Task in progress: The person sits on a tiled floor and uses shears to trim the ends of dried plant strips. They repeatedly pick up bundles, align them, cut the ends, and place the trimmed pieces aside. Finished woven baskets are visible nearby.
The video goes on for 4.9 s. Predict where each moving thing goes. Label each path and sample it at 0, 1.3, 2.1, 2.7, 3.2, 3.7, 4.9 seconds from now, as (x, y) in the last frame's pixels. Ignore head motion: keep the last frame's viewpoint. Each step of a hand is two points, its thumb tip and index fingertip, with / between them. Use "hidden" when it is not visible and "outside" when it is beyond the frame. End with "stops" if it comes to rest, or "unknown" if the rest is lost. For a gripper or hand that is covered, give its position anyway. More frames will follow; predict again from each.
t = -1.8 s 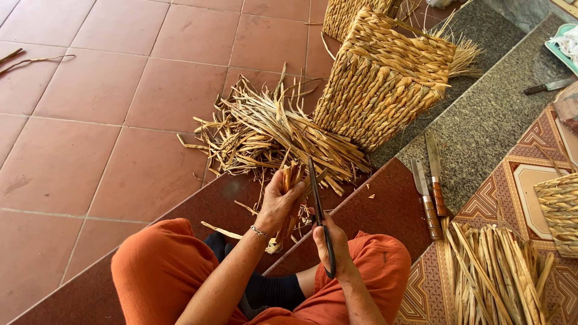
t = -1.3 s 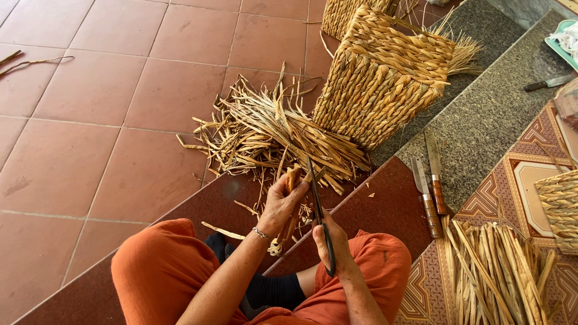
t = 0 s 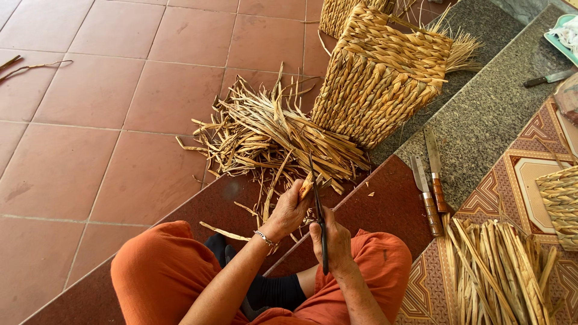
black-handled shears: (320, 213) (351, 189) (390, 194) (392, 204) (392, 204) (392, 204) hidden
bundle of dried plant strips: (296, 199) (284, 184) (249, 140) (230, 170) (298, 189) (326, 184) (288, 137)
left hand: (312, 194)/(310, 191) (301, 183)/(285, 164) (271, 123)/(271, 118) (146, 113)/(152, 114) (183, 128)/(139, 105) (296, 198)/(306, 162) (290, 138)/(292, 140)
right hand: (313, 222)/(318, 206) (339, 193)/(344, 193) (371, 201)/(389, 184) (290, 200)/(292, 190) (314, 184)/(315, 183) (299, 180)/(297, 178) unknown

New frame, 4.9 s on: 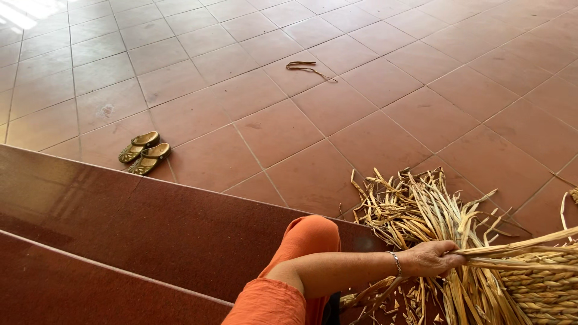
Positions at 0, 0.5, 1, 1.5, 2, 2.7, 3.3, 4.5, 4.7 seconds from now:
black-handled shears: hidden hidden outside outside outside outside (444, 323) outside outside
bundle of dried plant strips: (461, 257) (453, 253) (439, 250) (431, 249) (412, 245) (405, 249) (411, 255) (407, 270) (410, 256)
left hand: (463, 260)/(460, 263) (458, 262)/(455, 256) (441, 259)/(440, 260) (425, 258)/(427, 261) (415, 249)/(419, 250) (406, 254)/(409, 257) (416, 261)/(415, 261) (401, 268)/(402, 261) (401, 265)/(403, 256)

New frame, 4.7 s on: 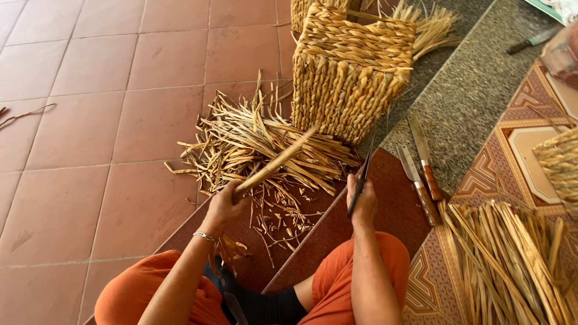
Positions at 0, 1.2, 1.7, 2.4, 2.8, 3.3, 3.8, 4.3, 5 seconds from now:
black-handled shears: (363, 176) (371, 195) stops
bundle of dried plant strips: (248, 183) (301, 183) (556, 290) hidden hidden hidden hidden hidden hidden
left hand: (250, 196)/(246, 188) (302, 222)/(299, 186) (288, 199)/(289, 174) (285, 202)/(289, 178) (284, 207)/(285, 185) (279, 205)/(280, 186) (277, 201)/(279, 183) (271, 188)/(269, 177) (282, 172)/(288, 153)
right hand: (349, 168)/(358, 173) (282, 208)/(288, 200) outside outside/(521, 320) (446, 252)/(534, 239) (486, 243)/(535, 239) (474, 241)/(531, 238) (366, 167)/(361, 165) (342, 171)/(339, 171)

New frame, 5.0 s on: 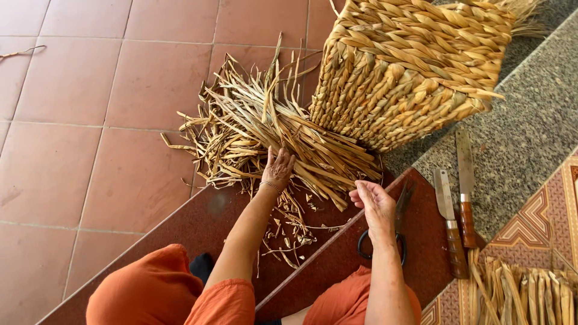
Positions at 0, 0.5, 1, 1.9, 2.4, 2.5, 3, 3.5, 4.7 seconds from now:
bundle of dried plant strips: hidden hidden (291, 158) (265, 129) (296, 204) (292, 199) (284, 208) (287, 219) (281, 217)
left hand: (290, 167)/(300, 146) (281, 173)/(283, 166) (290, 175)/(292, 168) (269, 136)/(264, 133) (292, 221)/(298, 219) (285, 227)/(291, 222) (276, 218)/(288, 218) (284, 229)/(293, 235) (292, 230)/(292, 225)
right hand: (360, 184)/(355, 183) (359, 187)/(356, 184) (355, 189)/(353, 185) (387, 179)/(383, 177) (318, 234)/(315, 194) (308, 227)/(308, 204) (346, 200)/(335, 189) (326, 202)/(317, 185) (380, 222)/(381, 152)

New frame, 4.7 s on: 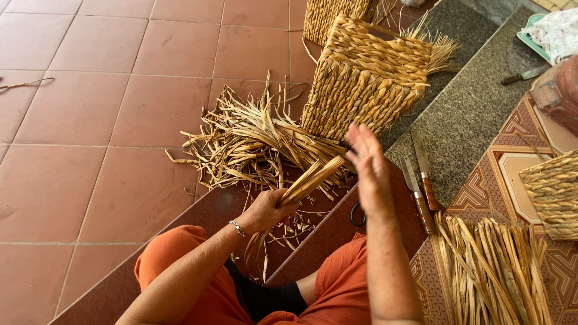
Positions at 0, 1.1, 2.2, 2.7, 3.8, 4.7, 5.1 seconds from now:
black-handled shears: (359, 213) (374, 199) (331, 161) (394, 160) (309, 250) (300, 185) (299, 187)
bundle of dried plant strips: (287, 197) (217, 165) (271, 191) (246, 197) (164, 156) (246, 188) (251, 192)
left hand: (297, 206)/(296, 204) (228, 152)/(234, 155) (287, 188)/(290, 179) (262, 186)/(262, 190) (132, 123)/(137, 116) (265, 184)/(265, 183) (271, 189)/(272, 186)
right hand: (369, 156)/(363, 124) (360, 215)/(384, 202) (304, 171)/(311, 158) (364, 156)/(377, 142) (303, 273)/(302, 254) (304, 196)/(290, 172) (302, 200)/(293, 175)

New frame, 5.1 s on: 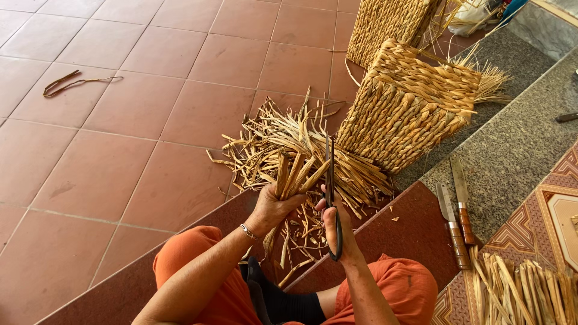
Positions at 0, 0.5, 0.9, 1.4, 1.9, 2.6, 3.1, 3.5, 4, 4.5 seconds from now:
black-handled shears: (331, 199) (331, 199) (343, 198) (321, 212) (322, 210) (323, 213) stops
left hand: (303, 196)/(304, 194) (307, 200)/(308, 200) (305, 197)/(304, 194) (296, 184)/(302, 187) (300, 187)/(305, 193) (300, 188)/(305, 195) (303, 188)/(307, 198) (298, 182)/(302, 192) stops
right hand: (332, 210)/(325, 186) (334, 209)/(318, 198) (345, 207)/(327, 197) (325, 224)/(310, 207) (322, 220)/(312, 212) (325, 224)/(314, 209) (327, 221)/(312, 216) (333, 225)/(315, 206) (328, 230)/(315, 213) (324, 225)/(313, 217)

